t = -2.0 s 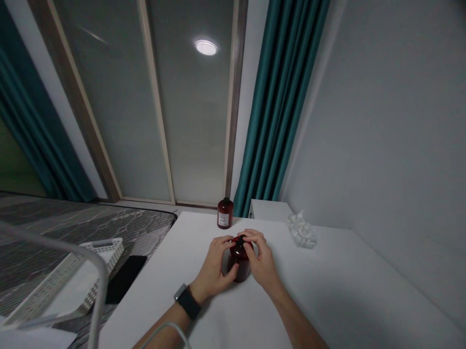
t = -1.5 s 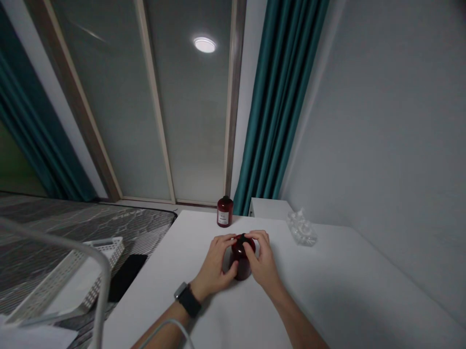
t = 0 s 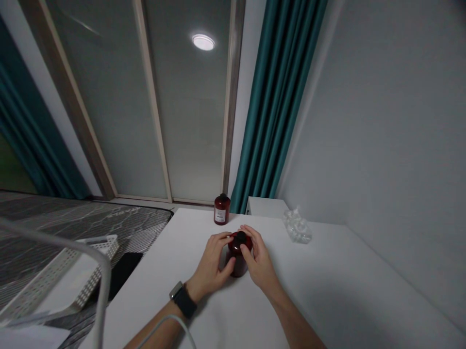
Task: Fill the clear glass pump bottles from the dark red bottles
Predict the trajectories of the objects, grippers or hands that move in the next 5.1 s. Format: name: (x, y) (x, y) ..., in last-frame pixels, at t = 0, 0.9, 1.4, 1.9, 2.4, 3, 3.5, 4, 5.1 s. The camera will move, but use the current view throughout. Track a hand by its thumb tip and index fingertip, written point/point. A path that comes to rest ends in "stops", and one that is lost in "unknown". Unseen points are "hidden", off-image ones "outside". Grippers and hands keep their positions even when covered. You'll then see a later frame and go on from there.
dark red bottle with white label: (239, 254) (237, 256) (236, 256) (237, 256) (237, 254) (236, 256) (237, 256) (217, 235) (199, 215)
left hand: (231, 256)/(235, 240) (243, 236)/(240, 236) (243, 238)/(236, 236) (243, 240)/(238, 237) (218, 239)/(223, 238) (223, 256)/(231, 239) (225, 259)/(231, 239) (204, 237)/(209, 224) (202, 213)/(196, 202)
right hand: (243, 244)/(243, 227) (241, 248)/(245, 223) (242, 250)/(245, 224) (242, 250)/(245, 224) (242, 249)/(241, 227) (246, 244)/(238, 238) (240, 242)/(238, 237) (216, 219)/(213, 214) (233, 202)/(229, 199)

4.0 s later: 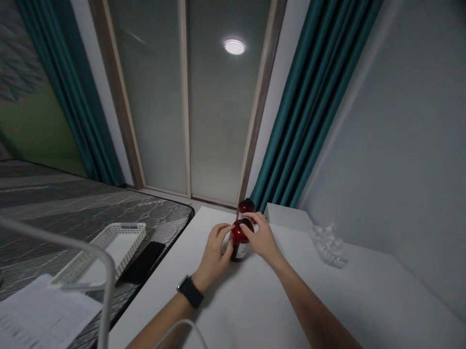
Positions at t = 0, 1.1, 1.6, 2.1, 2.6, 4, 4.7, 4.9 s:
dark red bottle with white label: (241, 240) (221, 215) (222, 211) (222, 211) (221, 213) hidden (205, 203) (205, 203)
dark red bottle with white label: (246, 210) (246, 210) (241, 215) (236, 214) (237, 217) (222, 209) stops
small black bottle cap: (248, 201) (248, 201) (244, 203) (240, 203) (239, 204) (223, 196) stops
left hand: (230, 241)/(236, 227) (225, 214)/(221, 202) (225, 210)/(221, 198) (226, 210)/(221, 198) (202, 208)/(203, 201) unknown
right hand: (242, 224)/(240, 218) (259, 208)/(254, 204) (249, 212)/(247, 206) (245, 212)/(243, 205) (245, 230)/(247, 210) (222, 224)/(229, 204) stops

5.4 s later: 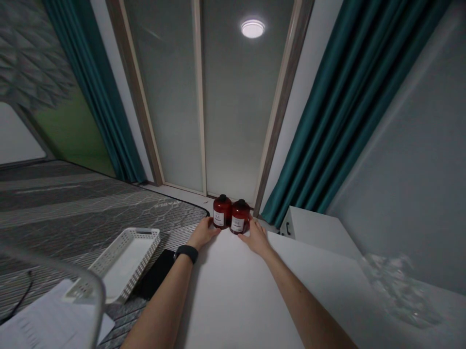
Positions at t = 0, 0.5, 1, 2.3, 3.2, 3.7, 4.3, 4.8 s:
left hand: (218, 230)/(218, 222) (219, 229)/(217, 221) (218, 231)/(214, 222) (287, 301)/(296, 292) (290, 323)/(296, 328) (292, 322)/(294, 324) stops
right hand: (240, 234)/(247, 212) (240, 235)/(246, 215) (241, 238)/(249, 212) (294, 307)/(286, 277) (301, 321)/(291, 305) (301, 320)/(289, 307) stops

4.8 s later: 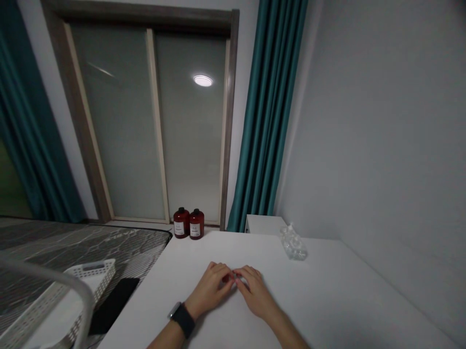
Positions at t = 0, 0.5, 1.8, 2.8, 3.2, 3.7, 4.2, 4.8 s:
dark red bottle with white label: (181, 224) (181, 224) (181, 224) (181, 224) (181, 224) (180, 225) (184, 235) (196, 249)
dark red bottle with white label: (197, 225) (197, 225) (197, 225) (197, 225) (197, 227) (197, 229) (203, 238) (214, 253)
left hand: (232, 280)/(233, 283) (229, 277)/(231, 281) (232, 278)/(234, 284) (195, 261)/(198, 264) (190, 258)/(194, 257) (184, 255)/(189, 254) (178, 251)/(176, 239) (191, 255)/(188, 239)
right hand: (236, 280)/(230, 276) (237, 280)/(231, 275) (242, 279)/(236, 279) (205, 224)/(206, 217) (197, 214)/(197, 210) (178, 215)/(178, 212) (183, 222)/(181, 223) (196, 231)/(194, 229)

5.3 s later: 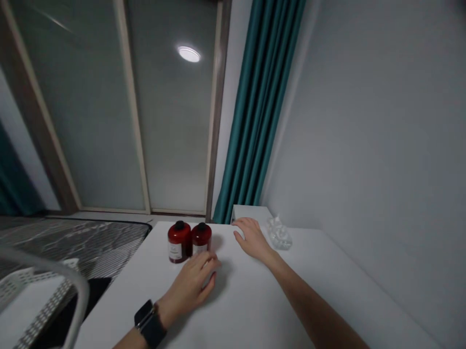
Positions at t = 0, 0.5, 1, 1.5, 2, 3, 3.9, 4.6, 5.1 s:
dark red bottle with white label: (202, 241) (202, 241) (202, 241) (202, 241) (202, 241) (202, 241) (211, 274) stops
small black bottle cap: (202, 227) (202, 227) (202, 227) (202, 227) (202, 227) (202, 227) (212, 255) (216, 257) (215, 259)
bunch of clear glass pump bottles: (278, 234) (280, 233) (275, 236) (251, 253) (244, 249) stops
left hand: (210, 273)/(221, 267) (218, 284)/(226, 279) (221, 290)/(231, 287) (216, 280)/(225, 281) (205, 266)/(210, 269) (183, 248)/(185, 244) (218, 282)/(211, 247) (217, 287)/(213, 253) (216, 285)/(213, 253)
right hand: (236, 232)/(231, 226) (275, 215)/(276, 210) (274, 220)/(269, 214) (248, 234)/(244, 224) (253, 230)/(251, 217) (219, 232)/(220, 220) (212, 257)/(214, 251) (210, 263)/(210, 259) (210, 265)/(210, 262)

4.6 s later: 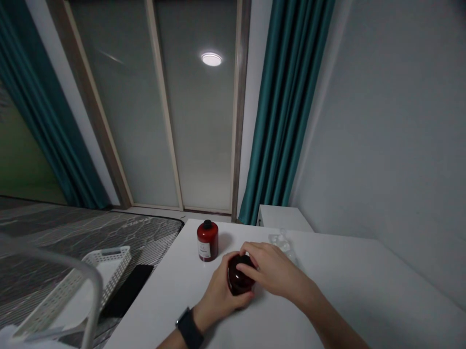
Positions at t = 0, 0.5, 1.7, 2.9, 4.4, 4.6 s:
small black bottle cap: (246, 261) (245, 262) hidden hidden (301, 259) (304, 262)
right hand: (239, 266)/(239, 261) (240, 268)/(240, 265) (246, 271)/(235, 268) (254, 275)/(244, 281) (304, 261)/(304, 264) (306, 265)/(302, 261)

